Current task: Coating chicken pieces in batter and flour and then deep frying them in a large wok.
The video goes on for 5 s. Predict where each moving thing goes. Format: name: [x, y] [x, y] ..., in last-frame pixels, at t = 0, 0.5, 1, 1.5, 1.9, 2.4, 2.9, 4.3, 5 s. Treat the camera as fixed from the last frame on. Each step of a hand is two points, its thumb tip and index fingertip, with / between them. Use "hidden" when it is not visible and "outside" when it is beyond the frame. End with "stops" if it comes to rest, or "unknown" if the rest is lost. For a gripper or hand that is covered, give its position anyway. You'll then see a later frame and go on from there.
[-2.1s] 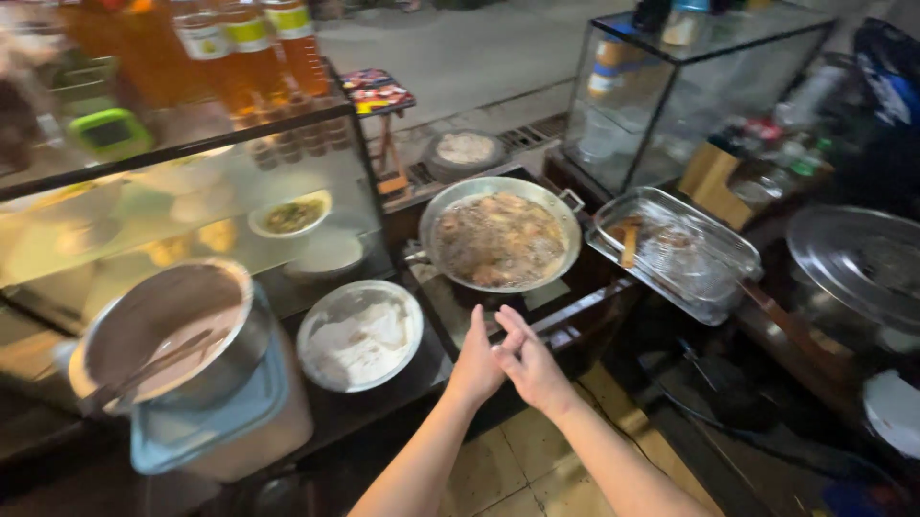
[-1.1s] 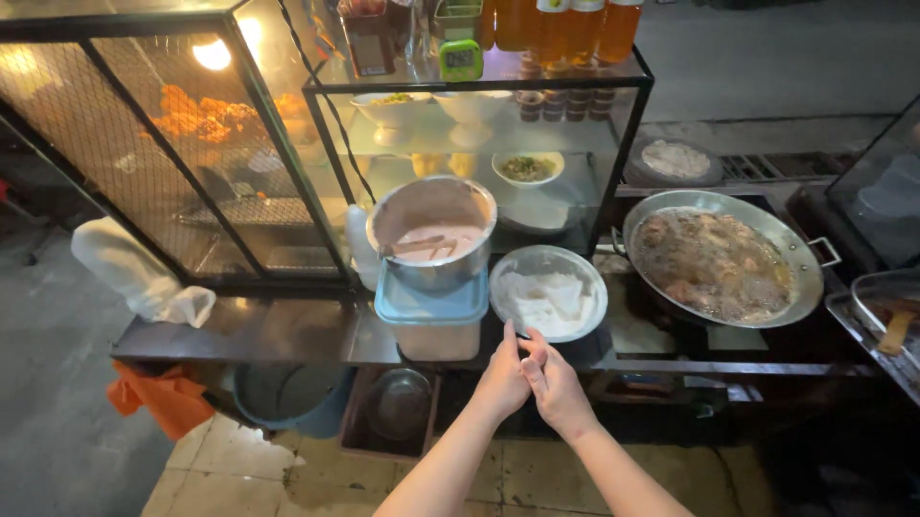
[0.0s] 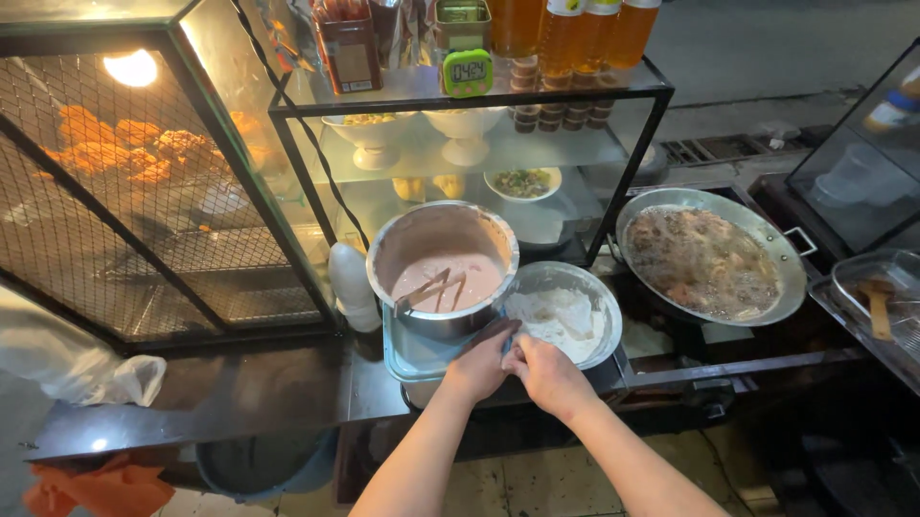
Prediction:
left hand: [522, 349]/[519, 324] [520, 351]/[519, 325] [514, 363]/[516, 328] [512, 365]/[516, 327] [517, 373]/[517, 327] stops
right hand: [502, 370]/[515, 362] [505, 371]/[510, 360] [502, 375]/[514, 372] [516, 380]/[518, 377] [511, 382]/[519, 379] [511, 381]/[515, 375] [517, 373]/[519, 374] [512, 374]/[520, 384] [510, 388]/[519, 389]

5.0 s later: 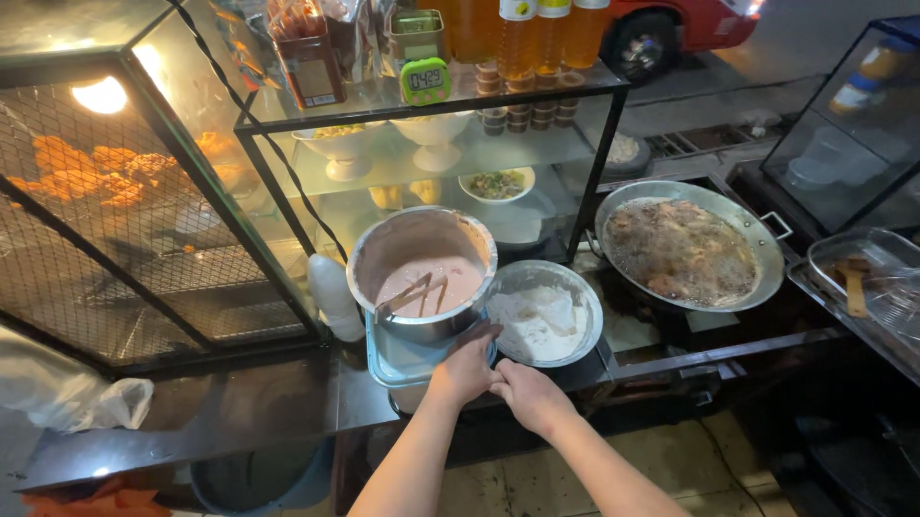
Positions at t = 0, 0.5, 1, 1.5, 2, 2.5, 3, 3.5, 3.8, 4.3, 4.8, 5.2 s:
left hand: [502, 375]/[500, 329] [503, 375]/[501, 327] [502, 374]/[500, 326] [499, 374]/[498, 326] [501, 376]/[500, 326] [496, 381]/[499, 328] [498, 379]/[501, 327] [501, 380]/[502, 327] [515, 366]/[503, 325] [515, 343]/[505, 325] stops
right hand: [496, 387]/[504, 388] [495, 389]/[505, 388] [494, 386]/[503, 385] [496, 386]/[503, 385] [484, 386]/[504, 388] [493, 387]/[500, 384] [493, 395]/[501, 391] [505, 389]/[506, 389] [555, 383]/[555, 376] [649, 362]/[650, 367] [653, 358]/[658, 366] [670, 357]/[672, 359]

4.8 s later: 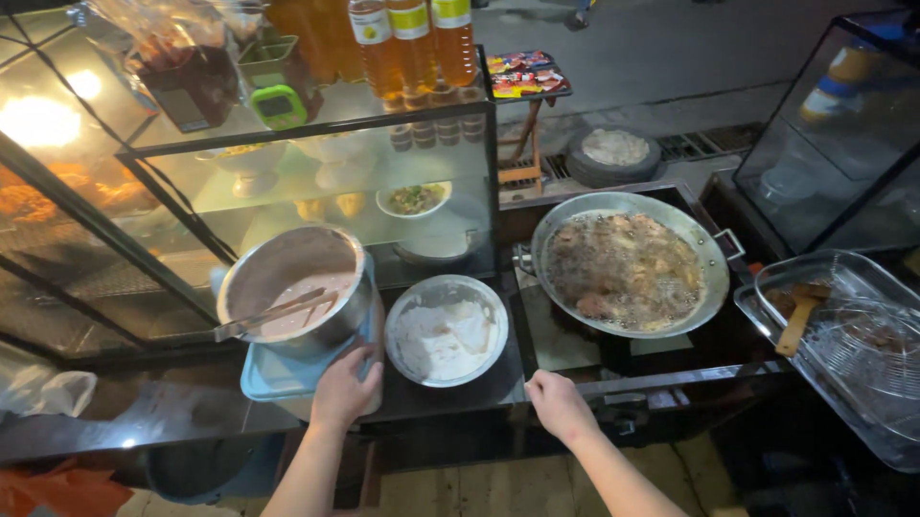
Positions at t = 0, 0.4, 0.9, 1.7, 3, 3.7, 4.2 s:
left hand: [377, 368]/[373, 350] [376, 364]/[372, 353] [378, 361]/[374, 352] [379, 361]/[376, 353] [380, 367]/[377, 353] [394, 370]/[393, 361] [385, 372]/[384, 371]
right hand: [530, 387]/[536, 395] [545, 387]/[548, 389] [552, 382]/[559, 394] [552, 389]/[557, 396] [518, 419]/[522, 424] [512, 433]/[516, 440] [492, 437]/[495, 442]

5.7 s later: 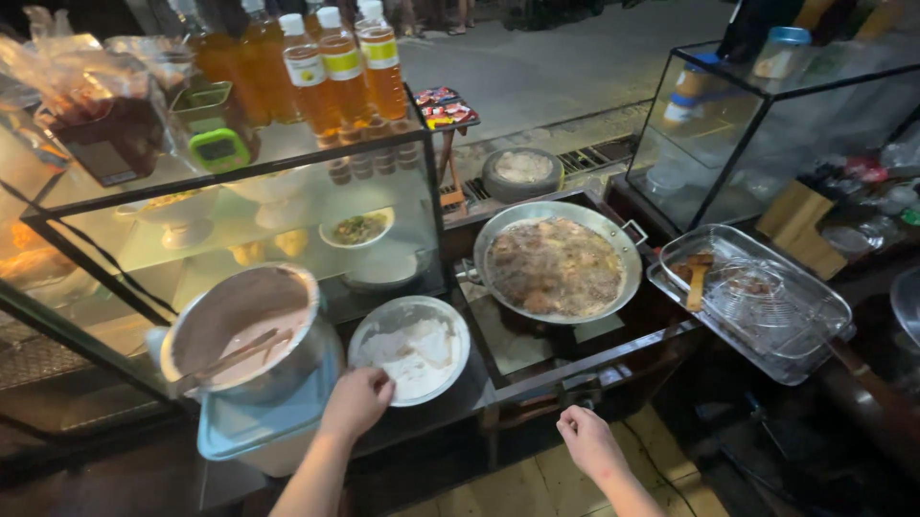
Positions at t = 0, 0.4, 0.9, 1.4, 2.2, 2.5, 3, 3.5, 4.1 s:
left hand: [389, 386]/[384, 389] [520, 416]/[514, 416] [576, 433]/[552, 386] [516, 473]/[484, 427] [490, 473]/[489, 458] [544, 491]/[547, 484] [490, 482]/[494, 473] outside [452, 473]/[452, 463]
right hand: [563, 425]/[565, 428] [577, 413]/[576, 415] [574, 452]/[563, 427] [515, 494]/[508, 480] [571, 508]/[576, 482] outside [591, 507]/[592, 480] [452, 501]/[446, 477] [563, 462]/[562, 439]

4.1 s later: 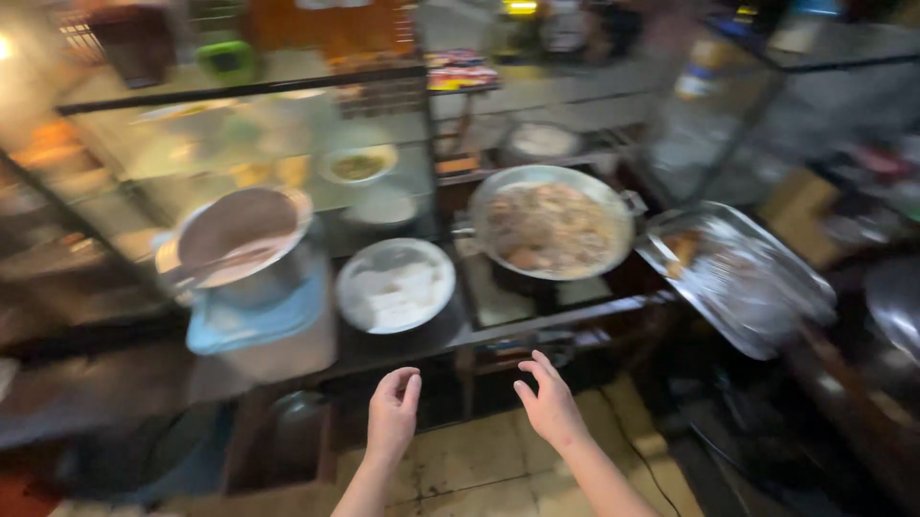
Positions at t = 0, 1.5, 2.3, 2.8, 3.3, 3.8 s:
black-framed sliding mesh door: [69, 251] [69, 251] [69, 251] [69, 251] outside outside
left hand: [416, 381]/[418, 375] [244, 435]/[250, 455] [57, 460]/[63, 452] [21, 396]/[25, 391] [22, 317]/[15, 290] [46, 287]/[46, 252]
right hand: [520, 388]/[522, 369] [376, 393]/[374, 376] [187, 406]/[192, 389] [154, 353]/[155, 336] [186, 348]/[198, 333] [105, 297]/[131, 283]

